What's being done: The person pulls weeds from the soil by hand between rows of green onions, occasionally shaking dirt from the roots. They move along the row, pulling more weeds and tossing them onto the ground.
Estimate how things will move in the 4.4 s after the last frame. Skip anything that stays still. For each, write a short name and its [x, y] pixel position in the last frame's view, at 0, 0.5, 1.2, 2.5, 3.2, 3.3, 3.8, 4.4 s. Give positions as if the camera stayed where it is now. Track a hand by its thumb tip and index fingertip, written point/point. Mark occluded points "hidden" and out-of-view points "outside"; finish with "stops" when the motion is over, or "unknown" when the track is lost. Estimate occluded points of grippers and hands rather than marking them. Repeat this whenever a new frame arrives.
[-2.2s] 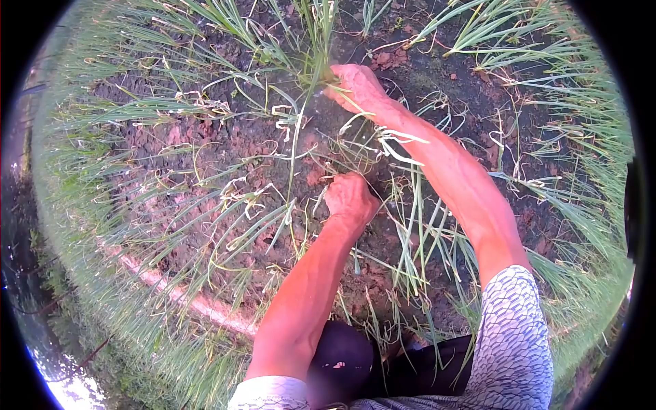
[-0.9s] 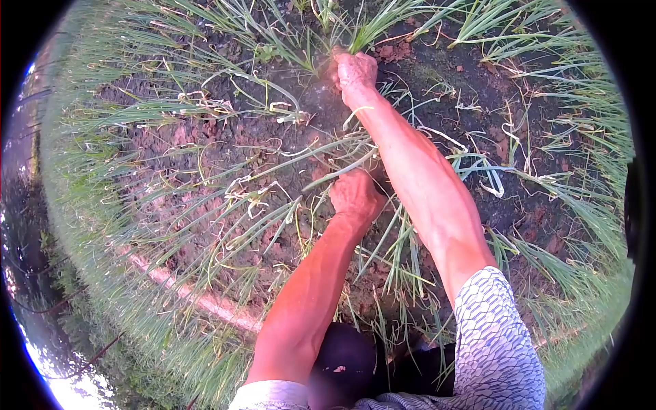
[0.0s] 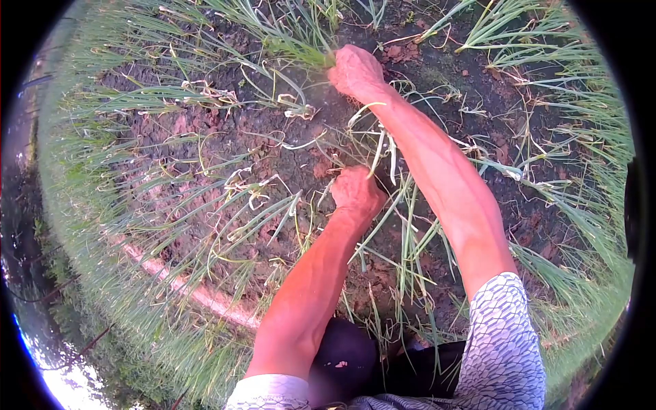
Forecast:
grass clump with roots: [313, 56] [322, 55] [428, 10] [392, 8] [377, 13] [375, 24] [522, 206] outside
left hand: [370, 194]/[362, 185] [368, 192]/[361, 184] [367, 191]/[359, 182] [368, 189]/[362, 184] [372, 189]/[363, 184] [375, 188]/[363, 184] [374, 186]/[356, 176] [394, 208]/[383, 187]
right hand: [331, 72]/[333, 65] [327, 74]/[334, 67] [384, 15]/[385, 12] [392, 24]/[396, 20] [397, 30]/[395, 26] [391, 44]/[390, 40] [509, 233]/[525, 227] outside

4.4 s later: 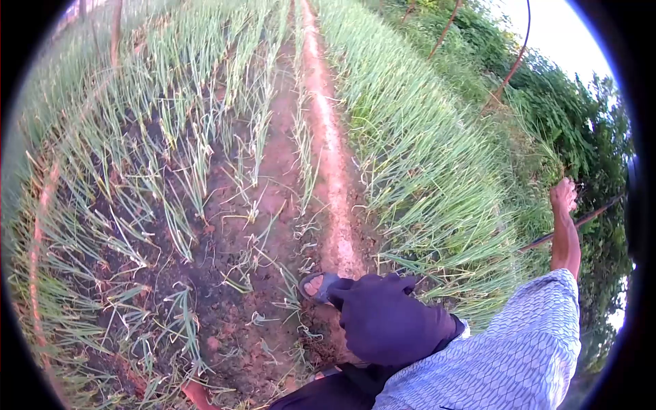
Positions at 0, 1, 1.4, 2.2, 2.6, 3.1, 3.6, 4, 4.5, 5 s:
left hand: [200, 364]/[194, 369] [195, 368]/[193, 379] [201, 388]/[200, 390] outside outside outside outside outside outside outside
right hand: [556, 184]/[559, 180] [291, 367]/[285, 366] [257, 392]/[246, 394] [218, 335]/[212, 330] [218, 335]/[213, 331] [214, 327]/[211, 321] [225, 323]/[228, 320] [248, 361]/[249, 354] [276, 390]/[273, 386] [282, 393]/[281, 389]

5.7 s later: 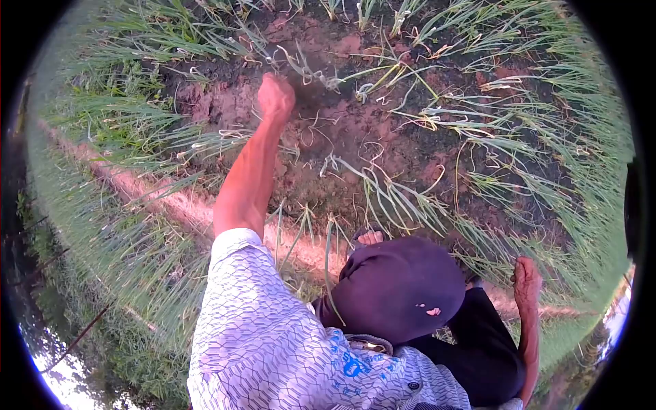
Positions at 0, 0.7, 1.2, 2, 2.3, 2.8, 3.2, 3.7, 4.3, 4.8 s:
bunch of small leafy weeds: hidden hidden hidden hidden hidden [475, 32] [475, 32] [470, 32] [467, 26] [528, 108]
left hand: [288, 82]/[280, 83] [308, 74]/[306, 77] [302, 65]/[306, 68] [295, 67]/[299, 69] [291, 74]/[295, 74] [285, 74]/[293, 74] [282, 76]/[294, 80] [295, 86]/[291, 85] [297, 83]/[292, 83] [306, 85]/[296, 84]
right hand: [520, 264]/[519, 260] [559, 177]/[554, 171] [457, 102]/[457, 100] [424, 82]/[425, 78] [446, 73]/[447, 71] [436, 43]/[436, 39] [467, 45]/[469, 46] [468, 39]/[469, 40] [460, 34]/[461, 36] [511, 114]/[509, 109]

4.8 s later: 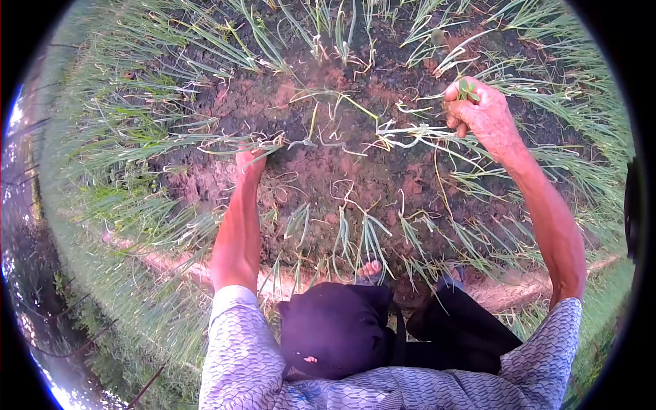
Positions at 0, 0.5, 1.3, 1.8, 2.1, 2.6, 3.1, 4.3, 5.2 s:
bunch of small leafy weeds: [464, 91] [543, 156] [516, 13] outside outside outside outside outside outside
left hand: [267, 143]/[260, 145] [225, 55]/[237, 62] [314, 101]/[307, 92] [316, 103]/[295, 88] [313, 97]/[295, 91] [312, 103]/[292, 92] [313, 106]/[291, 92] [314, 100]/[296, 78] [309, 102]/[293, 89]
right hand: [453, 104]/[450, 98] [522, 153]/[521, 145] [502, 19]/[499, 17] outside outside outside outside outside outside

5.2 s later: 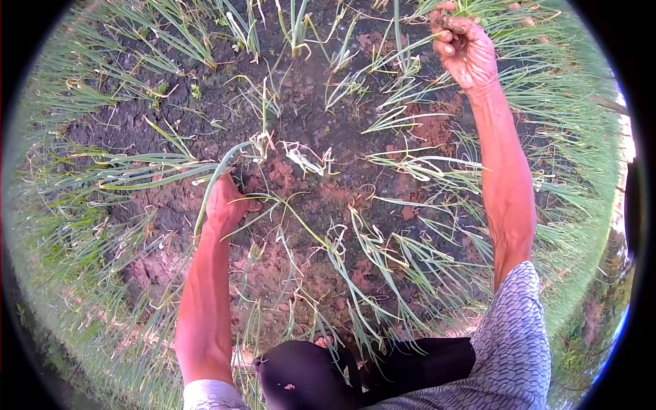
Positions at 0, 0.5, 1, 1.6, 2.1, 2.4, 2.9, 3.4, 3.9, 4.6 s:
bunch of small leafy weeds: [458, 20] [359, 76] [373, 62] [284, 62] [272, 43] [261, 30] [287, 22] [207, 83] [205, 76] [156, 99]
left hand: [253, 203]/[235, 183] [255, 203]/[233, 187] [255, 204]/[234, 187] [259, 192]/[235, 187] [256, 196]/[234, 190] [256, 191]/[233, 187] [252, 196]/[234, 192] [250, 199]/[235, 191] [252, 192]/[234, 189] [250, 190]/[237, 184]
right hand: [443, 22]/[435, 13] [369, 83]/[360, 76] [367, 70]/[368, 67] [282, 64]/[284, 66] [264, 49]/[264, 44] [253, 42]/[251, 41] [263, 33]/[263, 33] [210, 94]/[205, 83] [203, 82]/[204, 77] [162, 99]/[157, 90]

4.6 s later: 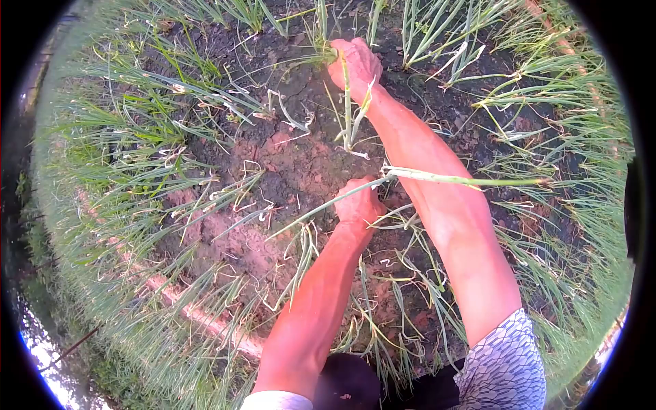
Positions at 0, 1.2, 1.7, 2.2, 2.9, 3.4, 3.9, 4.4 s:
bunch of small leafy weeds: [326, 55] [338, 94] [396, 79] [423, 25] [435, 26] [542, 173] [555, 362] [489, 405]
left hand: [383, 203]/[371, 191] [381, 203]/[370, 192] [386, 203]/[370, 193] [380, 202]/[371, 189] [373, 202]/[370, 191] [381, 213]/[367, 193] [378, 210]/[361, 189] [420, 229]/[420, 217]
right hand: [335, 60]/[333, 47] [346, 99]/[339, 84] [403, 87]/[405, 76] [420, 31]/[425, 31] [425, 25]/[425, 28] [476, 49]/[471, 54] [555, 354]/[554, 345] [487, 403]/[488, 398]

